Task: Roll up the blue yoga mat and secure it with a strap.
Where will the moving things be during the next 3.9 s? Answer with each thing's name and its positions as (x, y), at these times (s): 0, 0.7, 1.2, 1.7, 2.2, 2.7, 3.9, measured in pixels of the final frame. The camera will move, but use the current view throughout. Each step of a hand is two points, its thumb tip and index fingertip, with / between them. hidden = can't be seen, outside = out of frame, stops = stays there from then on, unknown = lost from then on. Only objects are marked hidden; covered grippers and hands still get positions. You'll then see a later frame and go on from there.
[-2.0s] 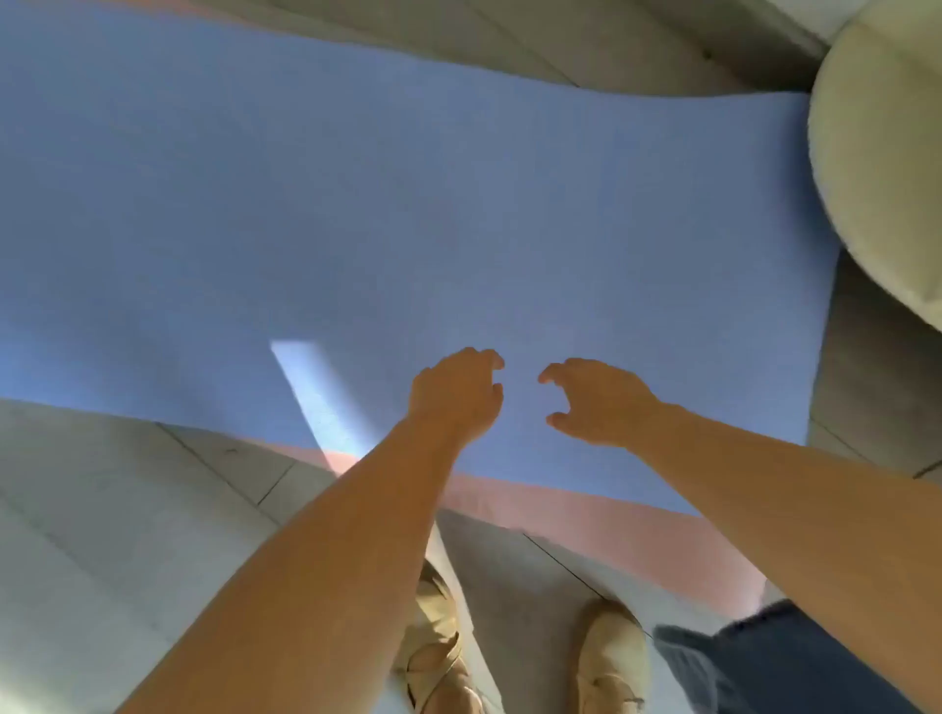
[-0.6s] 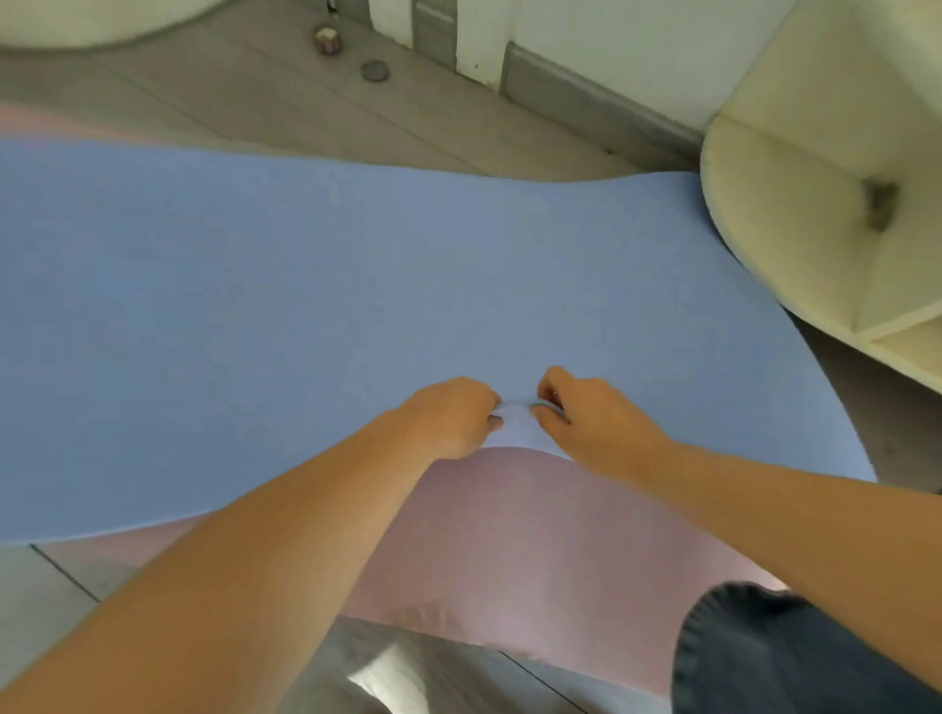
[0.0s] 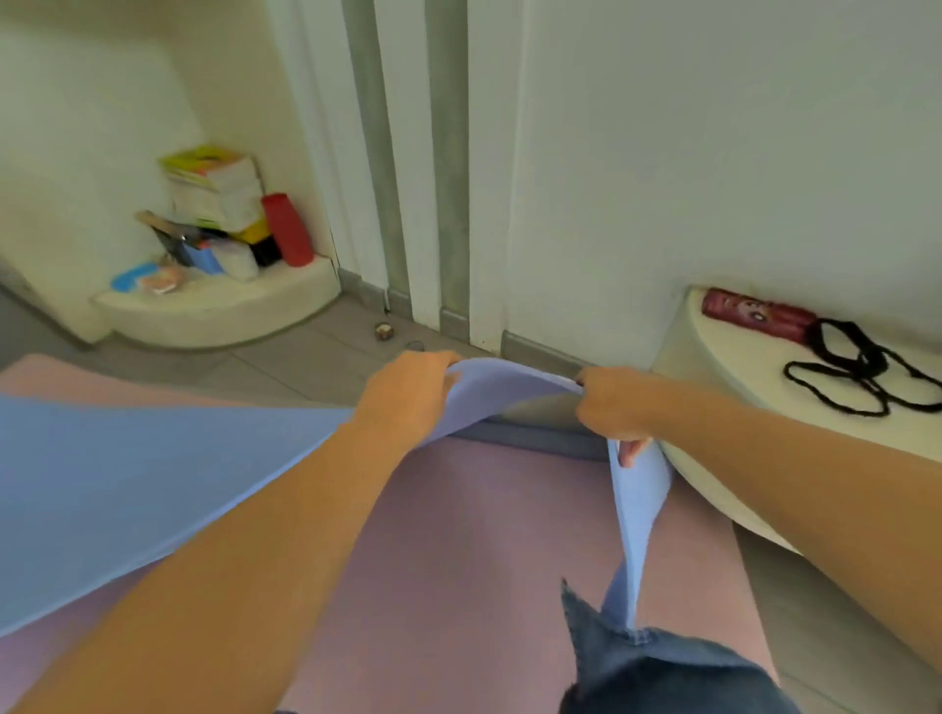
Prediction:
blue yoga mat: (221, 464) (258, 296) (309, 97) outside outside outside outside
left hand: (444, 373)/(455, 370) (297, 105)/(270, 96) outside outside unknown
right hand: (591, 408)/(584, 419) (372, 10)/(380, 27) (360, 2)/outside outside unknown

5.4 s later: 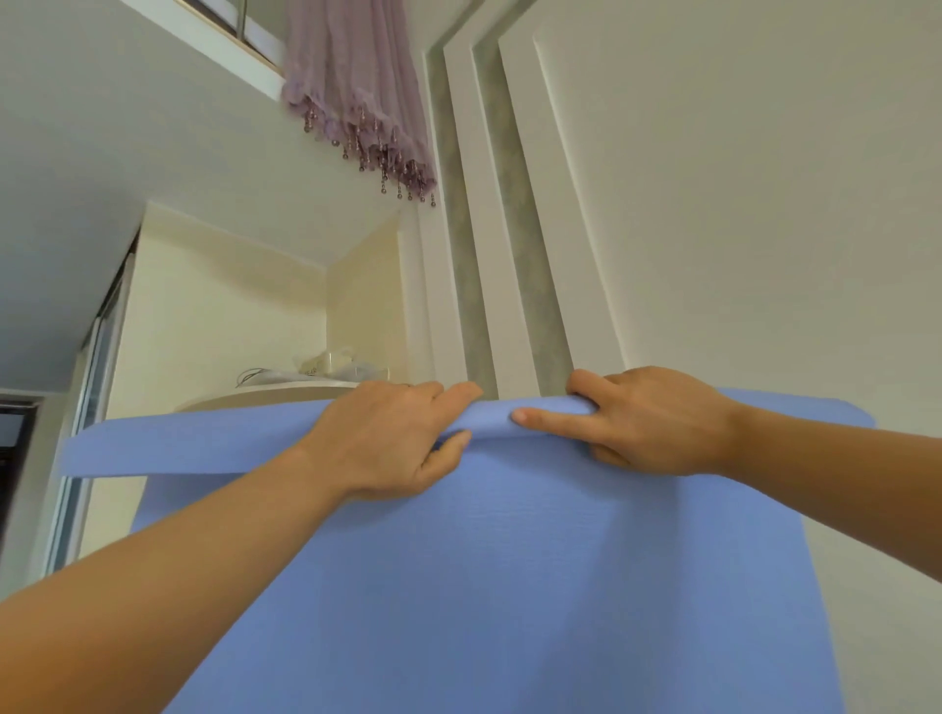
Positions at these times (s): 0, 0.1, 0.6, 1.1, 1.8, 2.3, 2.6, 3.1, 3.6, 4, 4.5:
blue yoga mat: (478, 545) (478, 540) (470, 527) (469, 515) (471, 558) (507, 613) (551, 676) outside outside outside outside
left hand: (462, 431)/(472, 398) (451, 429)/(488, 393) (454, 393)/(480, 365) (432, 381)/(460, 367) (465, 463)/(498, 434) (459, 494)/(484, 461) (502, 556)/(520, 577) (509, 567)/(532, 567) (481, 606)/(497, 600) (453, 602)/(487, 598) (467, 644)/(482, 661)
right hand: (580, 430)/(518, 405) (600, 417)/(519, 393) (568, 414)/(533, 367) (580, 387)/(534, 360) (550, 438)/(534, 421) (550, 489)/(524, 460) (563, 536)/(540, 516) (559, 619)/(514, 568) (582, 659)/(521, 599) (521, 697)/(487, 645) outside/(481, 655)

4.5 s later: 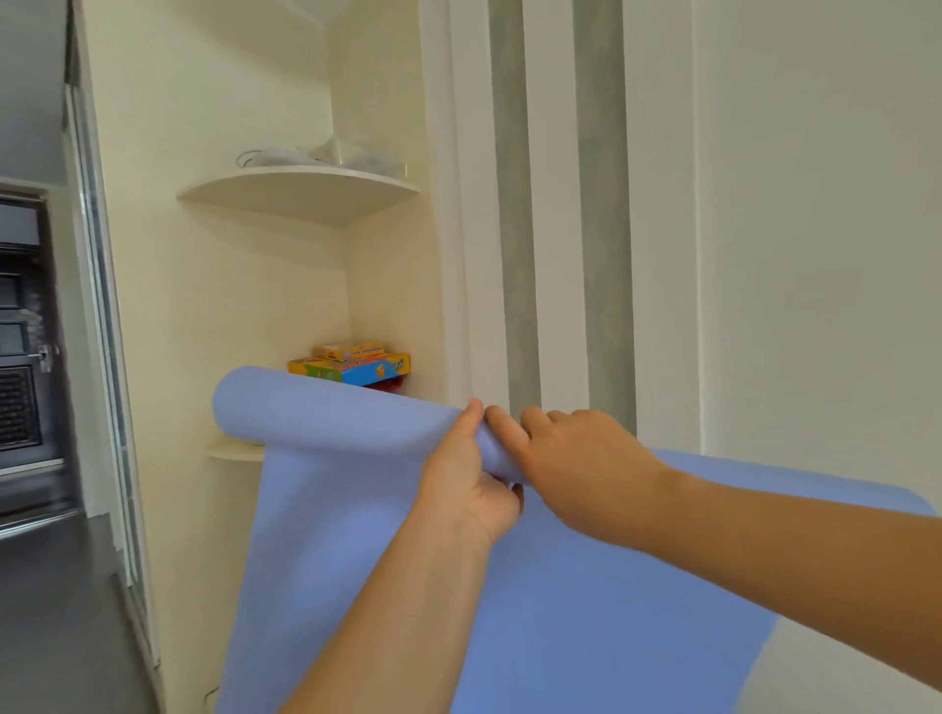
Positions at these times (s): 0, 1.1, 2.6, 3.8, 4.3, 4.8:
blue yoga mat: (515, 559) (512, 568) (397, 577) (492, 669) (388, 641) (378, 596)
left hand: (491, 396)/(505, 410) (483, 427)/(483, 401) (487, 467)/(450, 460) (480, 516)/(472, 500) (472, 531)/(460, 518) (473, 531)/(467, 500)
right hand: (559, 485)/(503, 408) (547, 497)/(504, 443) (530, 561)/(458, 464) (510, 599)/(440, 511) (495, 638)/(445, 506) (497, 602)/(438, 498)

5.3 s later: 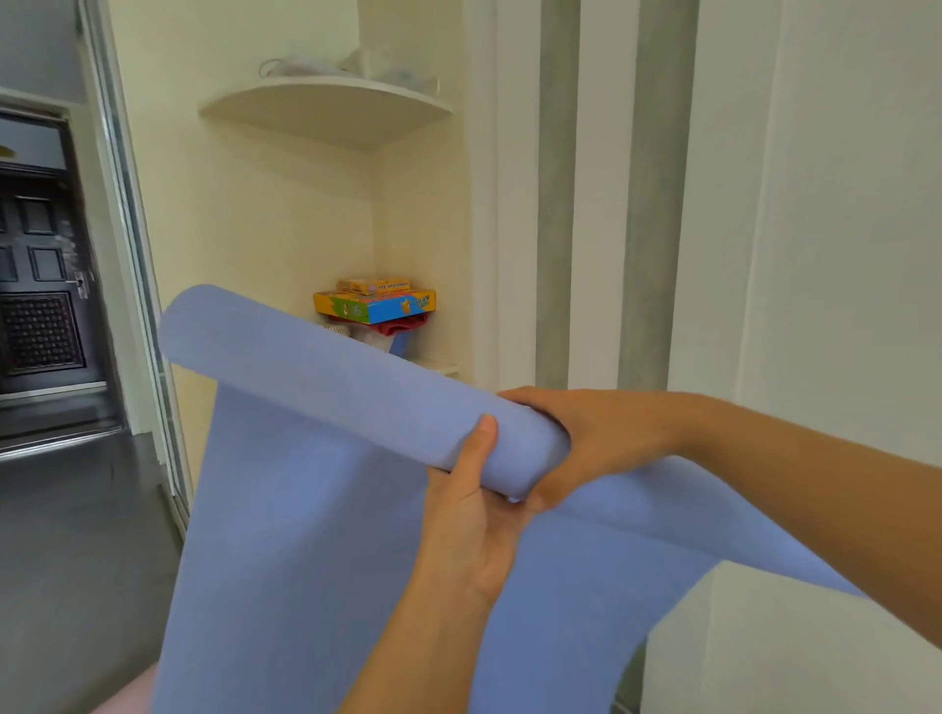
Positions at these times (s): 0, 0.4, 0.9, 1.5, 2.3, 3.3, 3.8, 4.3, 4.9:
blue yoga mat: (405, 493) (413, 488) (402, 521) (382, 521) (382, 494) (379, 513) (358, 520) (367, 491) (366, 509)
left hand: (502, 409)/(498, 397) (498, 404)/(508, 390) (476, 440)/(492, 425) (469, 443)/(467, 427) (456, 421)/(461, 395) (460, 436)/(460, 422) (445, 445)/(447, 420) (439, 430)/(447, 409) (446, 449)/(460, 424)
right hand: (523, 513)/(477, 408) (530, 479)/(500, 413) (508, 530)/(463, 400) (493, 503)/(444, 393) (477, 473)/(449, 381) (478, 495)/(469, 402) (469, 528)/(456, 395) (466, 462)/(443, 368) (486, 506)/(439, 425)

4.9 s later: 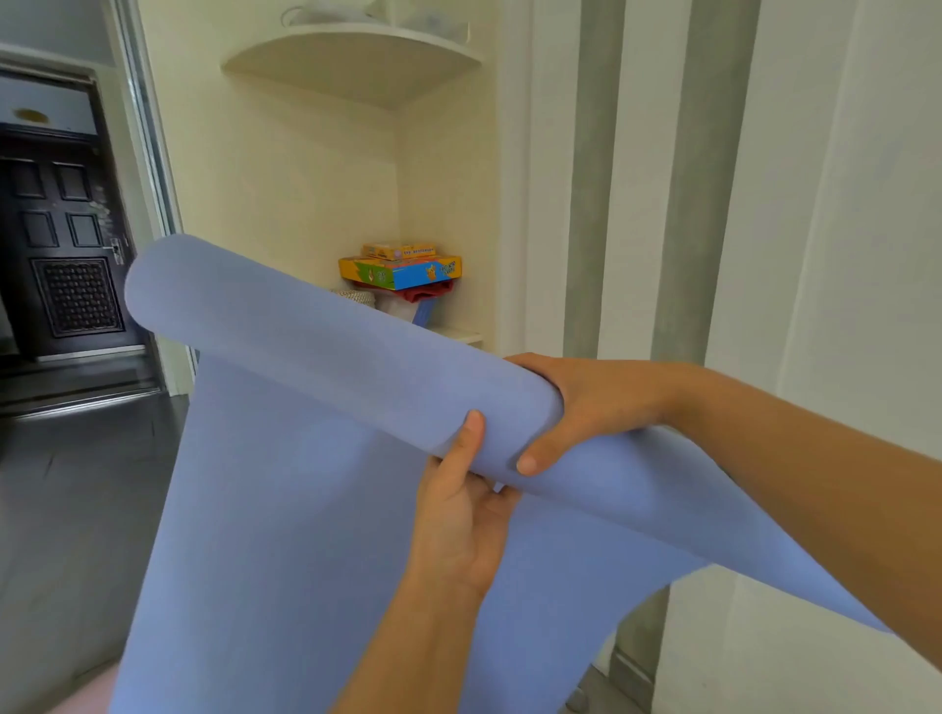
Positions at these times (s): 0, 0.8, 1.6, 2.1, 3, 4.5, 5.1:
blue yoga mat: (397, 471) (387, 508) (393, 497) (403, 501) (387, 475) (331, 421) (371, 391)
left hand: (479, 414)/(492, 390) (460, 445)/(483, 424) (484, 450)/(482, 432) (502, 458)/(500, 438) (476, 513)/(457, 473) (370, 327)/(430, 325) (445, 318)/(473, 304)
right hand: (520, 473)/(471, 389) (500, 512)/(474, 394) (485, 519)/(495, 401) (509, 497)/(484, 441) (482, 509)/(500, 464) (445, 408)/(467, 341) (517, 392)/(489, 342)

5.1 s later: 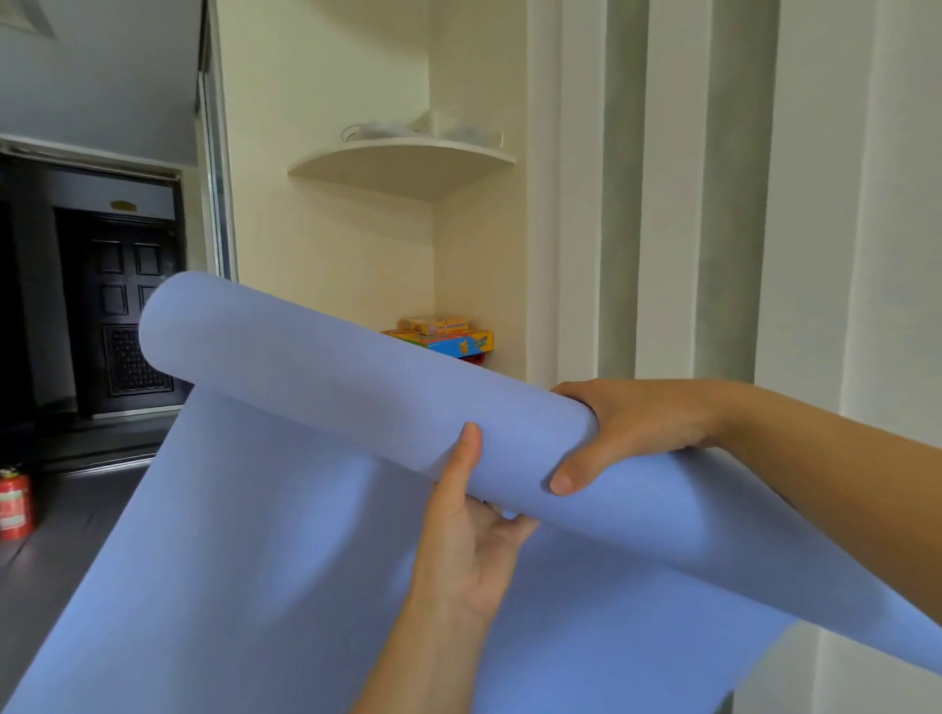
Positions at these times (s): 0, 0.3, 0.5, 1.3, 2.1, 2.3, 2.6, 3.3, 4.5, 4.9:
blue yoga mat: (412, 493) (445, 490) (432, 508) (429, 502) (477, 556) (466, 551) (460, 575) (420, 567) (380, 556) (407, 562)
left hand: (485, 424)/(511, 405) (505, 411)/(534, 414) (500, 429)/(519, 435) (492, 457)/(495, 437) (541, 505)/(547, 491) (522, 497)/(534, 482) (528, 530)/(532, 518) (472, 507)/(488, 482) (445, 508)/(464, 482) (466, 513)/(490, 490)
right hand: (557, 500)/(527, 441) (567, 479)/(557, 438) (537, 520)/(540, 436) (524, 512)/(529, 410) (585, 566)/(554, 543) (566, 559)/(545, 503) (556, 606)/(536, 500) (535, 571)/(511, 454) (486, 577)/(489, 447) (518, 563)/(497, 498)

